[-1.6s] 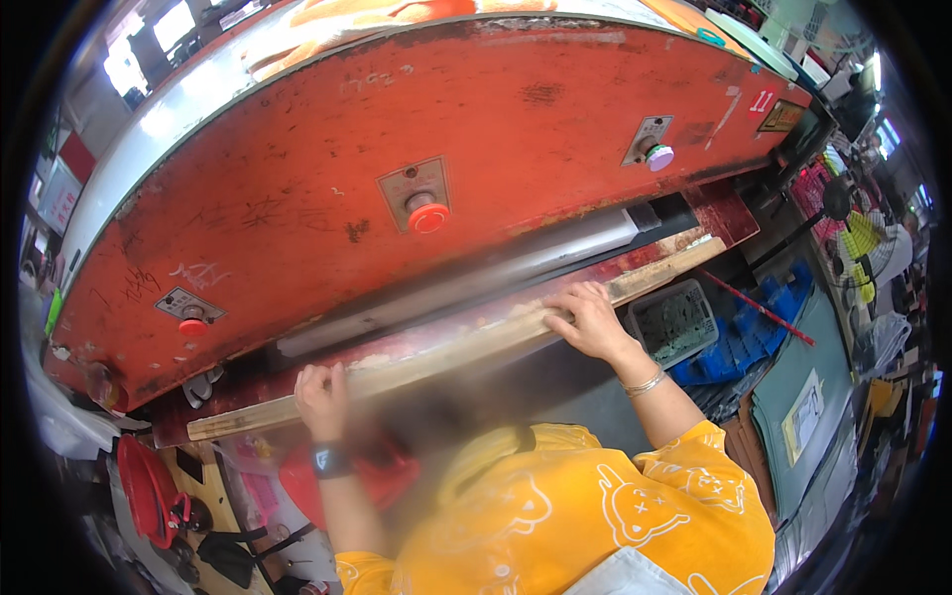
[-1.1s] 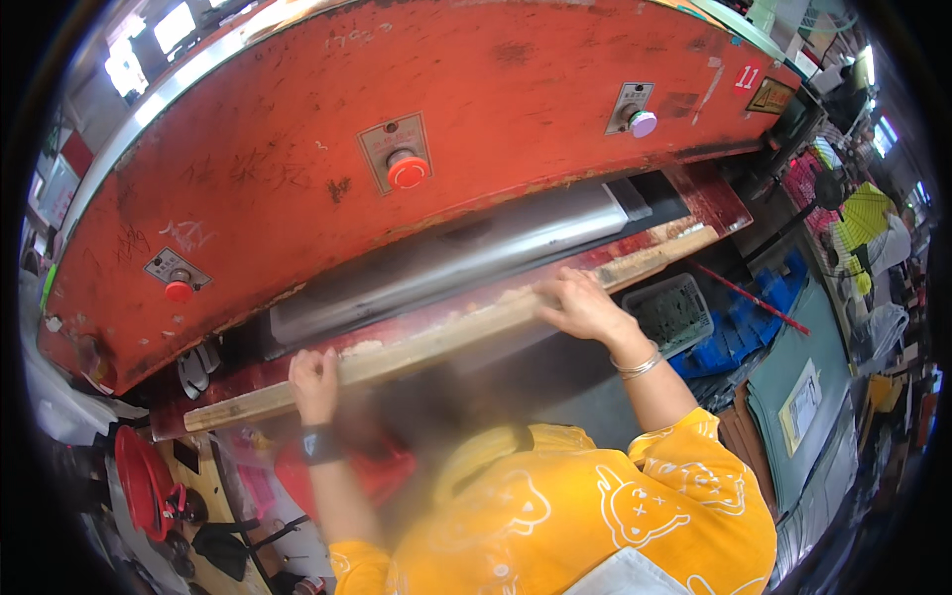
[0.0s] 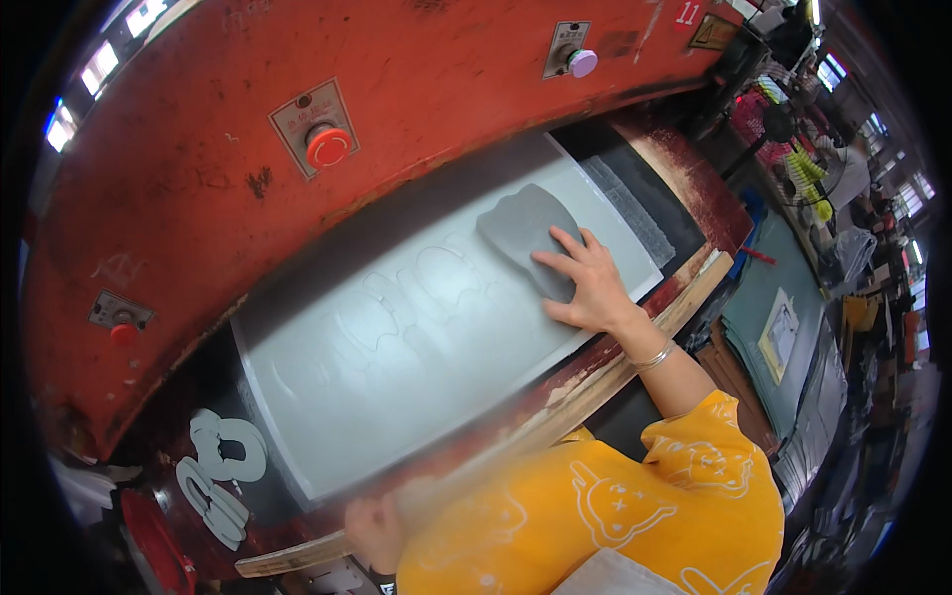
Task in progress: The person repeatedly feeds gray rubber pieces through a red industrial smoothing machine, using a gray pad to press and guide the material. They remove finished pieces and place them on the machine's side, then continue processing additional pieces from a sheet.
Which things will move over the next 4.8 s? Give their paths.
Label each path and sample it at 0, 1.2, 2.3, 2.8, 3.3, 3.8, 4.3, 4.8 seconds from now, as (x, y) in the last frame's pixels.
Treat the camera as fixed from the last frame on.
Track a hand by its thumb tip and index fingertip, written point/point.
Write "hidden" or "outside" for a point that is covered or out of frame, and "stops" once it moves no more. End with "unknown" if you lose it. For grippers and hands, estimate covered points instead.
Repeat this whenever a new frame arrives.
gray sole-shaped pad (cutting die): (533, 235) hidden (510, 224) (641, 216) (663, 242) stops
large gray rubber sheet: (439, 320) (439, 320) (445, 292) (471, 310) (479, 289) (534, 325) (495, 314) (506, 294)
sliding press table with wooden handle: (491, 419) (421, 297) (489, 409) (521, 456) stops
bunch of gray U-shaped rubber cutouts: hidden hidden hidden hidden hidden hidden (606, 323) (567, 296)
left hand: (389, 497)/(385, 515) (286, 346)/(283, 363) (315, 475)/(305, 465) (351, 483)/(315, 467) (292, 446)/(266, 442) (301, 514)/(292, 508) (639, 375)/(642, 325) (552, 270)/(559, 270)
right hand: (552, 300)/(539, 257) (537, 210)/(541, 208) (513, 292)/(512, 240) (636, 257)/(644, 224) (597, 274)/(606, 254) (674, 317)/(656, 304) (664, 349)/(646, 329) (605, 382)/(597, 343)

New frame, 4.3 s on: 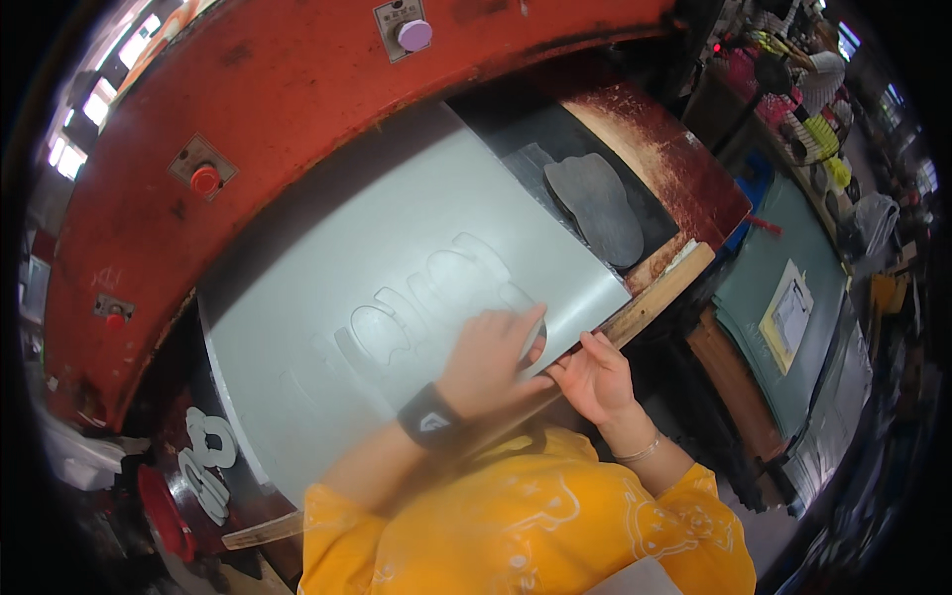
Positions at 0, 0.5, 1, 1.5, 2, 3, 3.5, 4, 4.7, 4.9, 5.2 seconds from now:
large gray rubber sheet: (402, 297) (398, 277) (403, 307) (390, 306) (407, 303) (340, 327) (344, 323) (353, 322) (327, 346) (311, 354) (301, 360)
bunch of gray U-shaped rubber cutouts: (498, 305) (451, 276) (317, 214) (406, 327) (317, 285) (326, 378) (319, 378) (215, 340) (285, 419) (286, 415) (271, 420)
left hand: (546, 366)/(543, 307) (423, 250)/(447, 248) (320, 263)/(336, 220) (442, 397)/(460, 350) (268, 252)/(315, 239) (392, 442)/(388, 400) (328, 408)/(347, 375) (175, 315)/(205, 290) (345, 464)/(332, 427) (338, 449)/(333, 417) (299, 461)/(306, 423)
right hand: (583, 336)/(563, 311) (508, 371)/(491, 327) (518, 375)/(508, 343) (509, 363)/(501, 337) (453, 429)/(422, 392) (402, 434)/(379, 421) (390, 452)/(351, 424) (403, 447)/(366, 426) (382, 446)/(354, 427) (349, 457)/(322, 445) (345, 466)/(317, 452)

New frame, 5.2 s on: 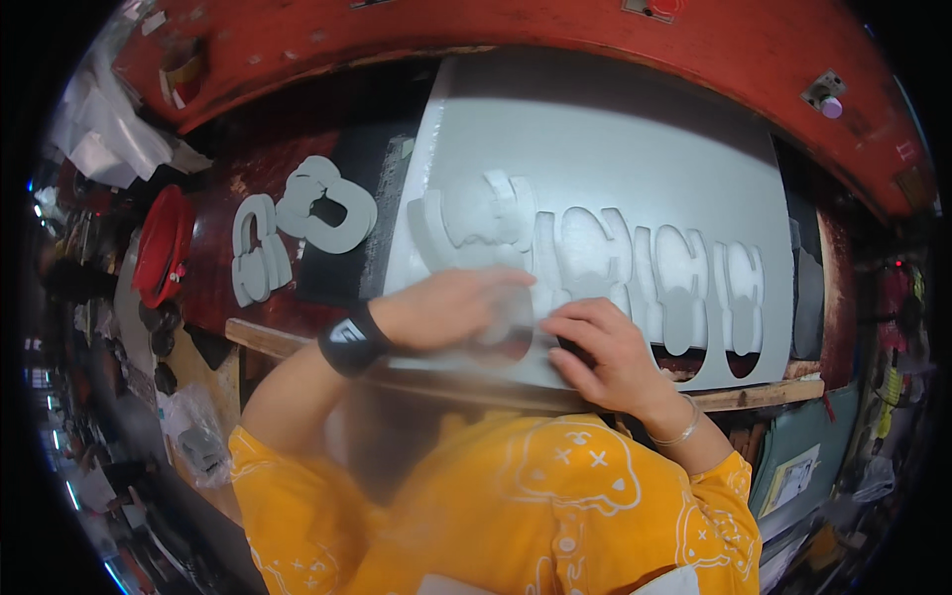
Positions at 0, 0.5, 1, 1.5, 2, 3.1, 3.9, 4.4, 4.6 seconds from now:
gray sole-shaped pad (cutting die): (808, 302) (808, 302) (808, 302) (808, 302) (808, 302) (799, 271) (503, 177) (498, 188) (507, 205)
large gray rubber sheet: (602, 223) (614, 219) (603, 209) (607, 207) (625, 241) (601, 253) (596, 205) (586, 187) (590, 194)
bunch of gray U-shaped rubber cutouts: (476, 245) (422, 133) (299, 148) (317, 205) stops
left hand: (495, 318)/(530, 282) (425, 75)/(463, 75) (268, 73)/(274, 92) (390, 276)/(368, 229) (405, 275)/(393, 248) (435, 295)/(421, 257) (463, 292)/(459, 265) (463, 296)/(459, 272) (459, 297)/(454, 273)
right hand: (555, 358)/(542, 324) (511, 361)/(489, 318) (517, 360)/(500, 329) (622, 338)/(620, 312) (792, 327)/(794, 318) (782, 307)/(802, 280) (511, 252)/(504, 197) (497, 260)/(495, 208) (562, 256)/(568, 207)

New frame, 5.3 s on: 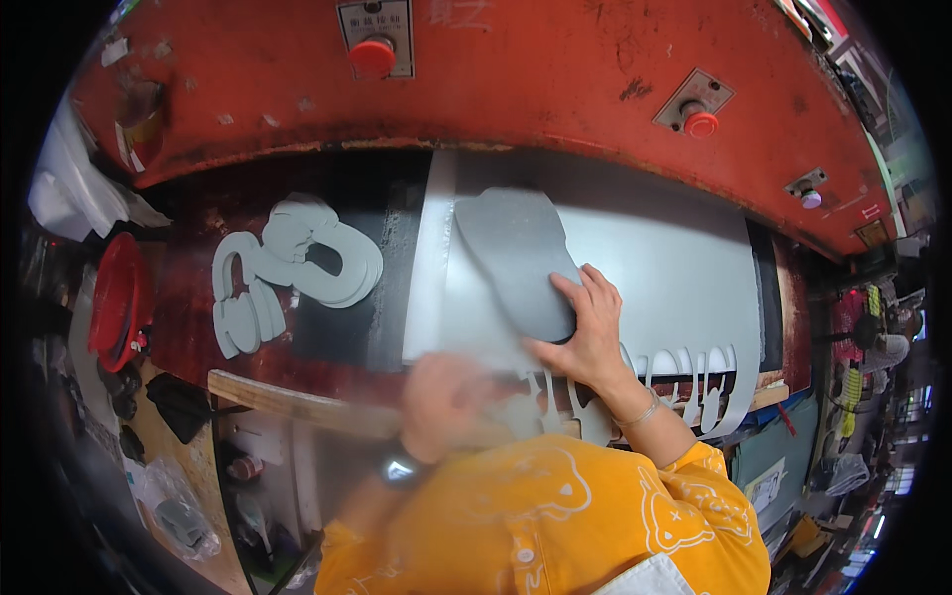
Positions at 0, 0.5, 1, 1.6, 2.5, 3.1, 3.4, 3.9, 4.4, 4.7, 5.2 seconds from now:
gray sole-shaped pad (cutting die): (521, 260) (506, 276) hidden hidden (574, 417) (594, 376) (634, 351) (634, 351) (634, 351) (634, 351) (627, 390)
large gray rubber sheet: (617, 275) (588, 322) (592, 318) (593, 322) (583, 409) (572, 390) (584, 355) (597, 325) (595, 331) (594, 332) (584, 381)
sliding press table with wooden handle: (535, 399) (535, 362) (529, 312) (531, 313) (523, 462) (526, 443) (525, 396) (531, 334) (536, 331) (533, 346) (525, 449)
left hand: (484, 381)/(483, 367) (491, 378)/(474, 385) (490, 322)/(474, 327) (487, 328)/(472, 333) (494, 507)/(480, 509) (498, 475)/(485, 480) (491, 415)/(478, 419) (486, 337)/(476, 340) (483, 332)/(469, 334) (486, 370)/(476, 373) (479, 478)/(469, 480)
right hand: (530, 340)/(555, 274) (846, 249)/(863, 265) (704, 326)/(719, 300) (650, 374)/(661, 349) (570, 433)/(578, 384) (582, 380)/(593, 341) (800, 261)/(832, 265) (733, 308)/(752, 284) (642, 369)/(655, 348) (650, 374)/(658, 367) (589, 411)/(599, 358)

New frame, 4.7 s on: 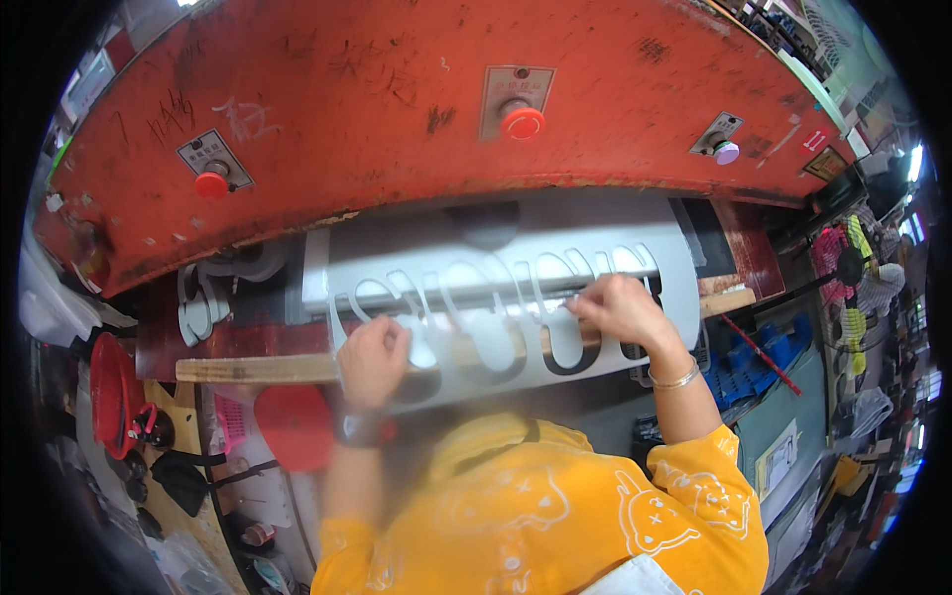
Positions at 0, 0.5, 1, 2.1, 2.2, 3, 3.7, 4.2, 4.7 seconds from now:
gray sole-shaped pad (cutting die): (482, 223) (486, 277) (570, 284) hidden hidden (561, 242) (638, 276) (626, 276) (626, 276)
large gray rubber sheet: (506, 283) (506, 333) (506, 338) (525, 268) (527, 268) (517, 304) (519, 328) (530, 344) (544, 375)
sliding press table with wooden handle: (476, 332) (492, 441) (503, 451) (489, 324) (490, 324) (494, 370) (512, 446) (507, 423) (505, 382)
left hand: (403, 333)/(395, 338) (422, 452)/(411, 455) (434, 471)/(422, 471) (392, 294)/(382, 298) (391, 294)/(382, 298) (401, 373)/(392, 379) (419, 474)/(412, 477) (419, 453)/(412, 456) (408, 434)/(401, 434)
right hand: (574, 310)/(586, 306) (508, 354)/(503, 295) (572, 349)/(573, 304) (620, 294)/(615, 276) (619, 296)/(613, 279) (592, 269)/(603, 232) (642, 334)/(648, 291) (696, 280)/(708, 257) (748, 266)/(774, 249)

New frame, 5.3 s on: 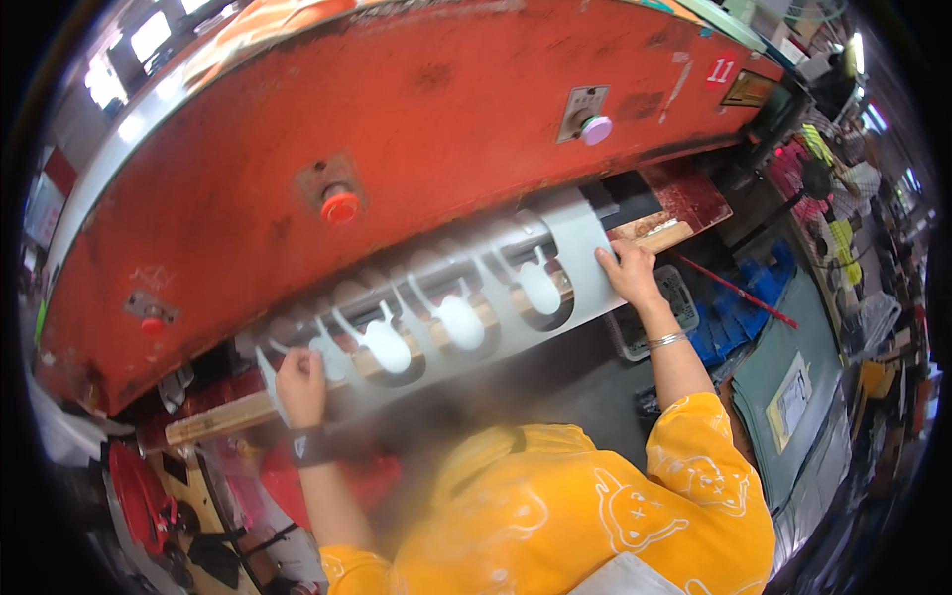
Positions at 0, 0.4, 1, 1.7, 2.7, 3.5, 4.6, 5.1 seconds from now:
gray sole-shaped pad (cutting die): (522, 205) (522, 205) (568, 274) (680, 292) stops
large gray rubber sheet: (446, 297) (442, 306) (456, 352) (490, 367) (527, 356) (511, 363) (499, 367) (476, 378)
sliding press table with wooden handle: (439, 324) (446, 350) (522, 476) stops
bunch of gray U-shaped rubber cutouts: hidden hidden hidden (570, 304) (577, 365) (413, 240) (419, 321) (379, 276)
left hand: (315, 350)/(311, 357) (332, 382)/(328, 386) (298, 495)/(292, 489) (282, 461)/(277, 447) (610, 408)/(611, 386) (495, 336)/(507, 290) (428, 300)/(452, 292) (358, 227)/(376, 222)
right hand: (598, 250)/(608, 255) (614, 241)/(625, 246) (593, 329)/(589, 277) (672, 356)/(678, 323) (629, 330)/(626, 318) (593, 418)/(587, 387) (542, 462)/(527, 434) (544, 458)/(525, 429)

